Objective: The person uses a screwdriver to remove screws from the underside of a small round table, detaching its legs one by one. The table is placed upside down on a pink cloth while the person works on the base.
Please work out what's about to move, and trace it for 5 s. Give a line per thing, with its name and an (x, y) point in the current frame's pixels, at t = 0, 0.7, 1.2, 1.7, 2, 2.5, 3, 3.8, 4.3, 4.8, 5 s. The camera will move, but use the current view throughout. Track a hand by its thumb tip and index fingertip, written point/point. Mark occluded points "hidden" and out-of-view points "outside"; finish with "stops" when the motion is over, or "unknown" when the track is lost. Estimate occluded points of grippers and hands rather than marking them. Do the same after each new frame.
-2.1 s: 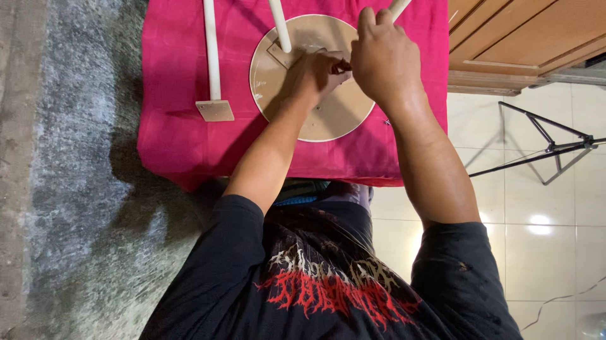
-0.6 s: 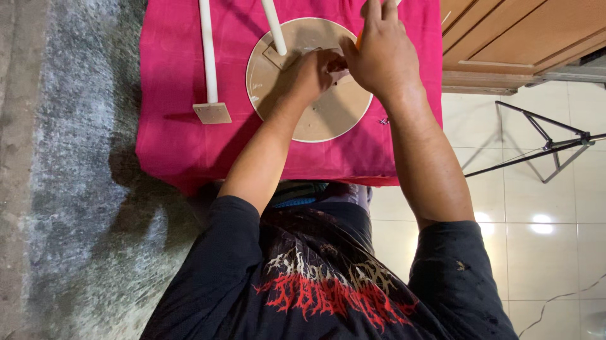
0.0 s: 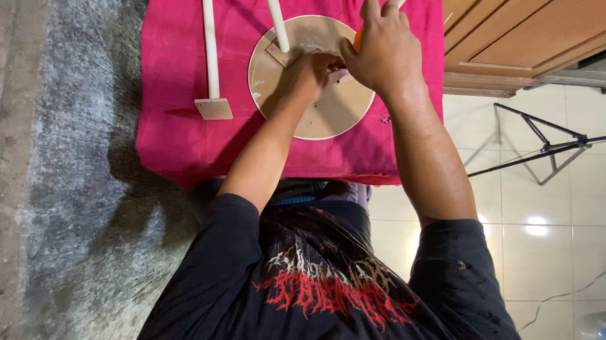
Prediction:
orange-handled screwdriver: (358, 42) (353, 58) (352, 60) (349, 61) (351, 62) (353, 59) (359, 55) (406, 50) (387, 41) (350, 50) (348, 49)
left hand: (345, 72)/(342, 64) (349, 71)/(347, 65) (353, 74)/(340, 69) (347, 74)/(342, 67) (350, 75)/(341, 70) (341, 79)/(341, 70) (341, 81)/(338, 72) (387, 115)/(385, 112) (330, 54)/(339, 39) (332, 64)/(339, 57) (334, 64)/(338, 58)
right hand: (344, 40)/(370, 8) (359, 33)/(373, 18) (354, 31)/(373, 19) (353, 34)/(366, 12) (353, 37)/(375, 35) (359, 34)/(377, 27) (365, 49)/(363, 28) (429, 44)/(440, 33) (401, 37)/(406, 19) (358, 34)/(365, 18) (355, 28)/(363, 11)

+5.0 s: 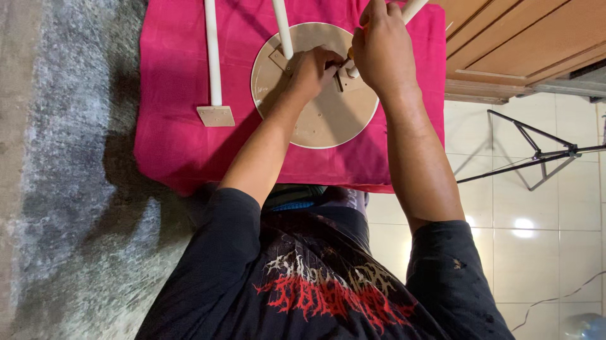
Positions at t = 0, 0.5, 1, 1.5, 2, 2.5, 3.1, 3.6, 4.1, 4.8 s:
left hand: (337, 66)/(341, 61) (338, 65)/(340, 58) (344, 64)/(343, 58) (345, 64)/(340, 61) (346, 63)/(337, 62) (347, 60)/(349, 53) (346, 60)/(342, 56) (348, 61)/(341, 55) (343, 59)/(342, 52) (342, 60)/(344, 52)
right hand: (360, 32)/(368, 15) (352, 15)/(371, 19) (355, 31)/(357, 13) (362, 30)/(367, 9) (348, 27)/(368, 5) (354, 23)/(379, 8) (349, 28)/(363, 2) (359, 29)/(365, 15) (350, 19)/(364, 4) (362, 33)/(367, 18)

